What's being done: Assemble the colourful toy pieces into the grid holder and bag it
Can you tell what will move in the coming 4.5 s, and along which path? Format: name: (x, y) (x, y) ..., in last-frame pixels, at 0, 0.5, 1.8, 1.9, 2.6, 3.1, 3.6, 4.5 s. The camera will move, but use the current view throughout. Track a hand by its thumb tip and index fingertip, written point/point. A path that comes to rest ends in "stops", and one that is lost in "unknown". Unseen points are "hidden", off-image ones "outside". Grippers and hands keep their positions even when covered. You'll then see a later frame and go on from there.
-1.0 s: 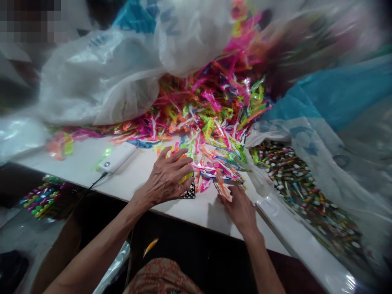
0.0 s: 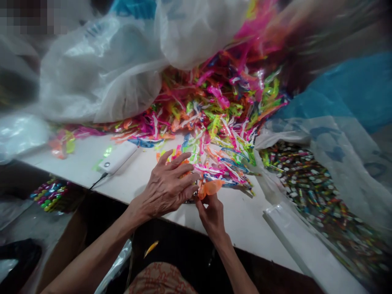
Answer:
black grid holder: (192, 191) (192, 178) (192, 189) (193, 188) (191, 186) (192, 192) (194, 188) (195, 184)
blue toy piece: hidden hidden (218, 166) (213, 163) (199, 186) hidden hidden hidden
pink toy piece: hidden hidden hidden hidden (215, 173) (215, 173) (218, 174) (198, 187)
left hand: (194, 186)/(200, 178) (198, 186)/(201, 178) (193, 180)/(198, 156) (192, 179)/(198, 155) (196, 182)/(198, 156) (192, 185)/(200, 161) (193, 184)/(200, 160) (199, 192)/(208, 165)
right hand: (197, 197)/(199, 191) (199, 196)/(206, 182) (219, 185)/(217, 184) (211, 182)/(210, 182) (197, 198)/(194, 198) (234, 177)/(225, 173) (206, 189)/(205, 189) (202, 193)/(198, 197)

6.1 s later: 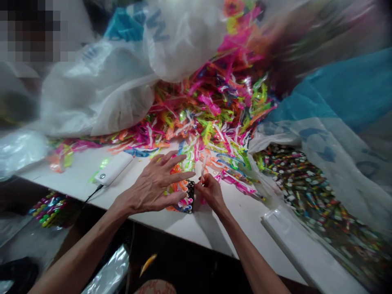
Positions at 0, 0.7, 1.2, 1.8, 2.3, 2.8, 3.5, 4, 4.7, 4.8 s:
black grid holder: (184, 198) (185, 193) (185, 192) (185, 201) (190, 197) (184, 195) (183, 196) (184, 201) (193, 194) (196, 192)
orange toy piece: hidden (205, 184) (187, 190) hidden hidden hidden hidden hidden hidden hidden
pink toy piece: hidden (231, 177) (231, 177) (237, 178) (209, 173) (193, 181) (188, 190) hidden hidden hidden
pink toy piece: hidden hidden (193, 216) (193, 216) (193, 216) (193, 216) (193, 216) (201, 211) (215, 193) (219, 186)
left hand: (183, 192)/(194, 175) (183, 193)/(195, 172) (186, 194)/(198, 171) (185, 195)/(197, 179) (187, 195)/(191, 183) (186, 196)/(195, 179) (187, 196)/(198, 176) (186, 196)/(195, 178) (186, 195)/(199, 172) (186, 195)/(200, 170)

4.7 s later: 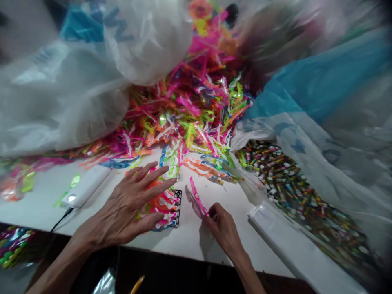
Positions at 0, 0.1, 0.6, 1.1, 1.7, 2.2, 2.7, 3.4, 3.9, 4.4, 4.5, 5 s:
black grid holder: (170, 209) (170, 208) (171, 209) (170, 210) (171, 208) (172, 209) (170, 210) (170, 207) (191, 204) stops
pink toy piece: (198, 200) (202, 192) (198, 178) (189, 180) (180, 186) hidden hidden hidden hidden hidden hidden hidden
orange toy piece: (201, 170) (201, 170) (201, 170) (201, 170) (201, 170) (199, 169) (190, 168) (177, 181) hidden hidden hidden hidden
clear plastic bag: (294, 248) (294, 248) (294, 248) (294, 248) (294, 248) (294, 248) (294, 248) (294, 248) (294, 248) (298, 249) (307, 267) (326, 275)
left hand: (162, 210)/(176, 182) (162, 210)/(176, 180) (164, 210)/(175, 180) (162, 212)/(175, 181) (163, 212)/(177, 178) (163, 211)/(177, 181) (161, 211)/(177, 179) (165, 209)/(179, 180) (192, 187)/(189, 167) outside outside (310, 292)/(311, 264)
right hand: (208, 215)/(209, 217) (203, 208)/(204, 206) (194, 195)/(195, 197) (184, 192)/(183, 191) (185, 193)/(178, 192) (216, 180)/(211, 177) (182, 185)/(180, 184) (181, 188)/(178, 191) (218, 229)/(216, 214) (299, 247)/(292, 247) (307, 245)/(305, 252) (331, 239)/(335, 251)

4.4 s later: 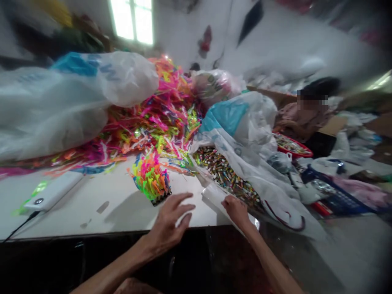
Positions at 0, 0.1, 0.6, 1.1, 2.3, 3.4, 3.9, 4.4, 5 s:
clear plastic bag: (225, 205) (228, 212) (232, 209) (233, 213) (225, 219) (229, 198) (226, 204) (214, 204) (210, 200)
left hand: (186, 213)/(193, 207) (210, 232)/(218, 229) (227, 221)/(228, 207) (219, 192)/(214, 184) (230, 215)/(233, 206) (214, 196)/(214, 189) (209, 197)/(201, 201) unknown
right hand: (225, 203)/(223, 206) (228, 199)/(228, 205) (235, 191)/(237, 197) (234, 193)/(238, 201) (225, 215)/(223, 200) (216, 190)/(217, 203) (203, 206)/(209, 207) (240, 200)/(241, 204) (229, 204)/(230, 202)

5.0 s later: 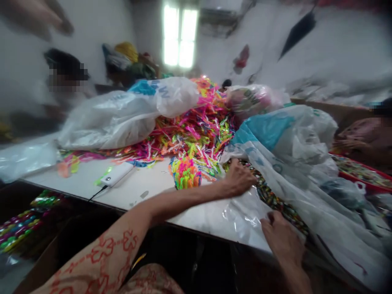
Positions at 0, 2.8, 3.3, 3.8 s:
black grid holder: (188, 183) (196, 184) (195, 195) (196, 186)
clear plastic bag: (242, 212) (196, 191) (198, 193) (196, 195)
left hand: (246, 180)/(246, 185) (183, 196)/(188, 189) (176, 181)/(181, 186) (182, 172)/(181, 176)

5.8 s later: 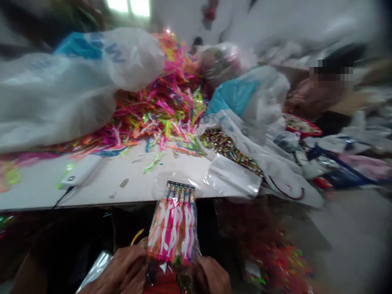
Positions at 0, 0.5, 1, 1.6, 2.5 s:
clear plastic bag: (173, 230) (263, 224) (275, 238) (278, 220) (270, 225)
left hand: (141, 255)/(147, 249) (254, 189)/(246, 185) (270, 201)/(255, 209) (257, 198)/(248, 213) (270, 217)/(260, 221)
right hand: (196, 266)/(187, 260) (341, 242)/(332, 234) (337, 251)/(333, 249) (281, 175)/(284, 174) (236, 223)/(233, 212)

